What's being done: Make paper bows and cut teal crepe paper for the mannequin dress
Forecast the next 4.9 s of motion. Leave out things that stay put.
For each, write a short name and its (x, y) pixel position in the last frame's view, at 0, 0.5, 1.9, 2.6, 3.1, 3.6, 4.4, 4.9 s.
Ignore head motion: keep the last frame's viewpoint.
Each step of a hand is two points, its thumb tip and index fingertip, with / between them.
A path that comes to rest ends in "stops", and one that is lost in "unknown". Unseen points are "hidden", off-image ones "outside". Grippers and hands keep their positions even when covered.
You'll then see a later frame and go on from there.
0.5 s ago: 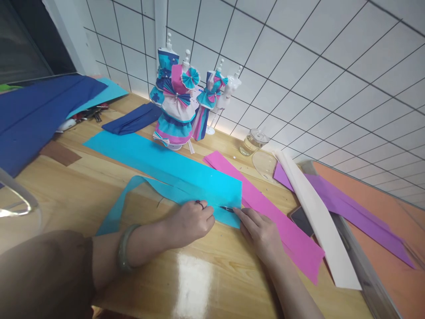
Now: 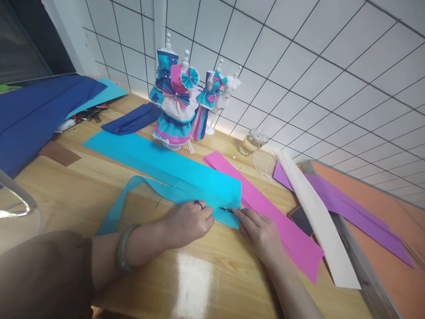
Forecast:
small black thread snips: (231, 211) (231, 211) (223, 207) (222, 207) (222, 208) (224, 207) (214, 204) (214, 204)
right hand: (242, 222)/(233, 210) (242, 222)/(234, 211) (236, 219)/(227, 206) (235, 220)/(226, 207) (237, 221)/(226, 208) (238, 221)/(229, 207) (228, 214)/(217, 202) (226, 216)/(216, 202)

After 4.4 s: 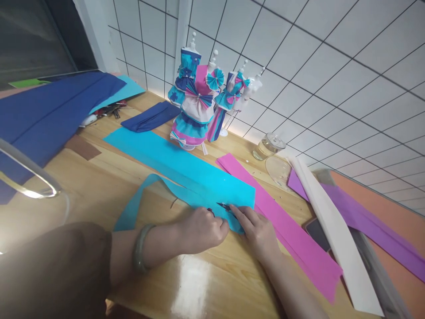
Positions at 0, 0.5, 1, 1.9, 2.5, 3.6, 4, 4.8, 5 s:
small black thread snips: (227, 207) (227, 208) (226, 208) (226, 208) (219, 204) (215, 203) stops
right hand: (241, 220)/(230, 206) (239, 221)/(230, 206) (238, 221)/(231, 207) (238, 221)/(231, 207) (233, 217)/(225, 203) (229, 216)/(220, 202) (228, 216)/(220, 202) stops

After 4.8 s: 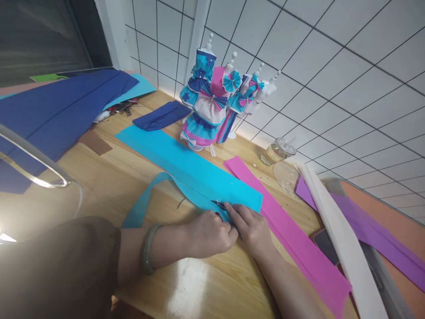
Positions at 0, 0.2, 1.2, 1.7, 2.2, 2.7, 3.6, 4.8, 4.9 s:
small black thread snips: (221, 205) (221, 205) (221, 205) (250, 208) (291, 206) (307, 220) stops
narrow teal crepe paper strip: (170, 178) (170, 178) (170, 178) (171, 179) (176, 185) (180, 187) (251, 234) (249, 219) (248, 220)
left hand: (223, 231)/(224, 235) (223, 231)/(224, 235) (224, 231)/(225, 236) (224, 233)/(226, 238) (222, 232)/(225, 236) (231, 227)/(236, 226) (233, 233)/(240, 221) (225, 219)/(214, 218) (225, 214)/(217, 215)
right hand: (233, 218)/(225, 204) (233, 218)/(224, 203) (233, 219)/(225, 204) (252, 218)/(252, 202) (291, 210)/(290, 204) (258, 216)/(244, 228) (318, 244)/(311, 228) (332, 223)/(331, 217) (310, 216)/(310, 206)

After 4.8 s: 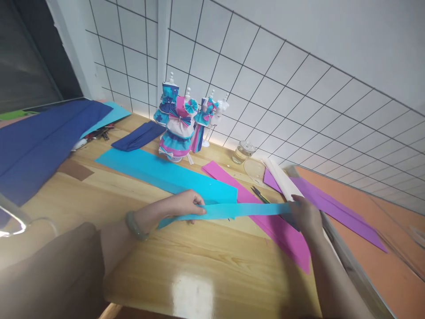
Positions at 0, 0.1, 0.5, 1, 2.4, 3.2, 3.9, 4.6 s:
narrow teal crepe paper strip: (229, 211) (225, 209) (205, 209) (213, 194) (213, 192) (223, 195) (240, 209) (207, 195)
left hand: (206, 213)/(198, 215) (206, 210)/(201, 213) (207, 208)/(204, 210) (196, 180)/(197, 174) (182, 170)/(182, 168) (179, 167)/(175, 168) (197, 195)/(202, 189) (189, 179)/(187, 180)
right hand: (289, 199)/(289, 195) (271, 196)/(272, 190) (207, 206)/(206, 211) (223, 202)/(224, 205) (244, 200)/(246, 205) (278, 197)/(279, 204) (206, 210)/(205, 205) (211, 204)/(210, 208)

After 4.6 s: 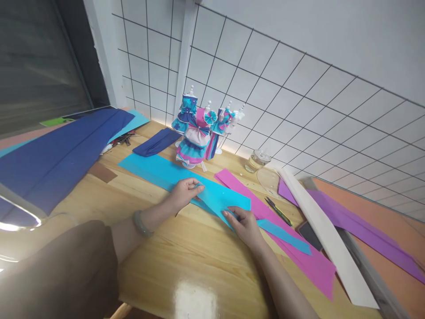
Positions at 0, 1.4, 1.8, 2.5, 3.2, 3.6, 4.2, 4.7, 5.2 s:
narrow teal crepe paper strip: (222, 204) (236, 252) (236, 254) (221, 236) (218, 218) (220, 213) (244, 207) (241, 207) (241, 213)
left hand: (206, 187)/(203, 188) (204, 187)/(203, 187) (205, 187)/(202, 188) (206, 187)/(204, 186) (207, 191)/(205, 190) (200, 183)/(198, 184) (194, 176)/(192, 177) (179, 167)/(178, 169) (179, 167)/(178, 170)
right hand: (226, 213)/(224, 217) (263, 206)/(261, 204) (262, 202)/(261, 195) (214, 226)/(208, 214) (216, 218)/(215, 224) (227, 218)/(221, 217) (271, 208)/(263, 202) (270, 216)/(264, 208) (277, 209)/(276, 209)

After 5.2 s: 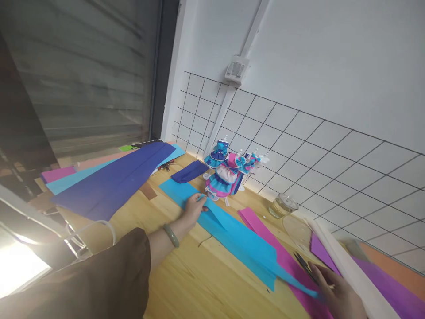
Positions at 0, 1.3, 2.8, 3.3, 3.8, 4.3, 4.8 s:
narrow teal crepe paper strip: (266, 261) (241, 252) (238, 263) (237, 262) (237, 260) stops
left hand: (208, 197)/(206, 199) (231, 220)/(227, 220) (242, 253)/(240, 244) (241, 250)/(238, 242) (241, 248)/(240, 235) (240, 250)/(240, 225) (239, 248)/(244, 232)
right hand: (310, 268)/(308, 269) (243, 256)/(245, 266) (244, 251)/(242, 251) (244, 251)/(243, 248) (244, 251)/(248, 252) (243, 251)/(241, 245) (244, 252)/(241, 243)

